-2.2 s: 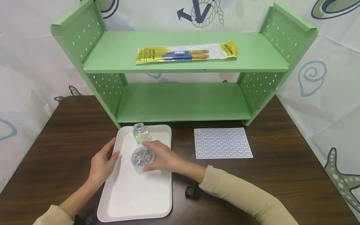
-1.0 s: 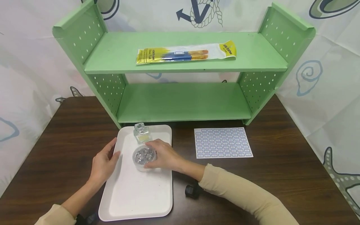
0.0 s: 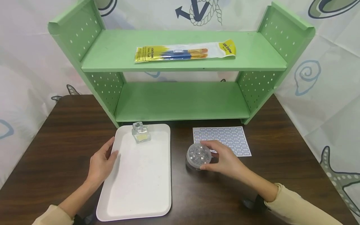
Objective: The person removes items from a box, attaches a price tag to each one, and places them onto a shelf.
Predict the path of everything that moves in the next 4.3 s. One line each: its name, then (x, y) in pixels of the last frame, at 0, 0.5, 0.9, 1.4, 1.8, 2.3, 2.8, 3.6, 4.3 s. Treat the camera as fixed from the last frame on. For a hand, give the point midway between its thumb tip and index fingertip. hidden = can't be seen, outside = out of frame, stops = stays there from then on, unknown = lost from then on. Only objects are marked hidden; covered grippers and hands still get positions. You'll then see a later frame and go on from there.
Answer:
round clear container of silver pieces: (199, 156) (208, 166) (211, 168) stops
left hand: (110, 145) (110, 144) (111, 144) (111, 144) (111, 144) (110, 144) (110, 144) (110, 144) (160, 131)
right hand: (196, 155) (206, 165) (208, 166) (209, 167) (220, 144) (237, 132) (239, 132) stops

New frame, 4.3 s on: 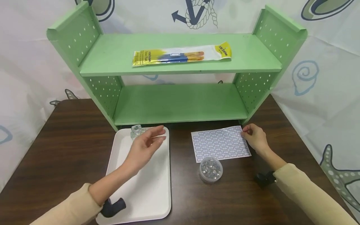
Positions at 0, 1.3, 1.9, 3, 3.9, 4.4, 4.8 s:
left hand: (159, 133) (189, 129) stops

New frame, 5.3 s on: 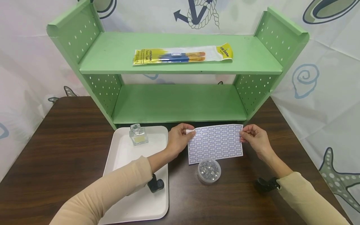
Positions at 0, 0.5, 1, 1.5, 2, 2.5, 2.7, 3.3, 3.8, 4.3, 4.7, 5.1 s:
single small price sticker: hidden hidden hidden hidden hidden hidden (198, 134) (198, 132) (196, 135) (205, 143) (212, 157) (212, 177)
left hand: (189, 131) (189, 131) (189, 130) (189, 131) (191, 132) (192, 134) (193, 135) (190, 132) (187, 135) (197, 143) (203, 156) (204, 178)
right hand: (236, 132) (236, 132) (236, 132) (236, 132) (235, 132) (235, 133) (234, 133) (238, 135) (237, 134) (221, 138) (211, 156) (213, 177)

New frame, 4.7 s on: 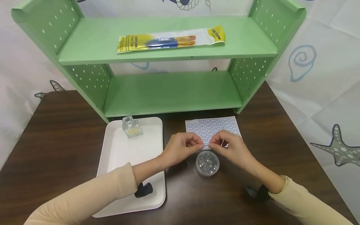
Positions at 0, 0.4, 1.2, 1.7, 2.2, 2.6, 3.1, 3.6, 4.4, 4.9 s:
round clear container of silver pieces: (207, 163) (207, 163) (207, 162) (206, 158) (205, 153) stops
single small price sticker: (206, 147) (208, 167) hidden hidden hidden hidden hidden hidden hidden hidden
left hand: (197, 147) (199, 169) (199, 176) (197, 171) (196, 166) (197, 166) (197, 166) (197, 165) (196, 163) (197, 160)
right hand: (206, 146) (208, 167) (208, 176) (207, 171) (206, 165) (206, 164) (206, 163) (209, 153) (259, 85) (257, 72)

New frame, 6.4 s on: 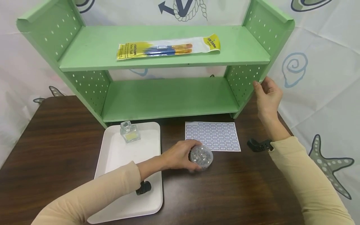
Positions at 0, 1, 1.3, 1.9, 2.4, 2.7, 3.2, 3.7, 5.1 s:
round clear container of silver pieces: (201, 157) (195, 109) (194, 106) (194, 103) stops
left hand: (196, 156) (188, 107) (188, 102) (189, 99) (189, 98) (190, 99) (189, 99) (189, 99) (186, 99)

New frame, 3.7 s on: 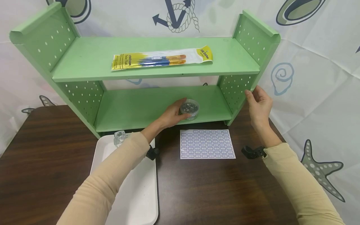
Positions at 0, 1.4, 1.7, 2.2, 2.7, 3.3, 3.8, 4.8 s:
left hand: (184, 106) (180, 107) (169, 118) (116, 137) (94, 146) (92, 151) stops
right hand: (241, 87) (242, 87) (242, 87) (243, 89) (251, 94) (214, 99) (177, 110) (131, 130)

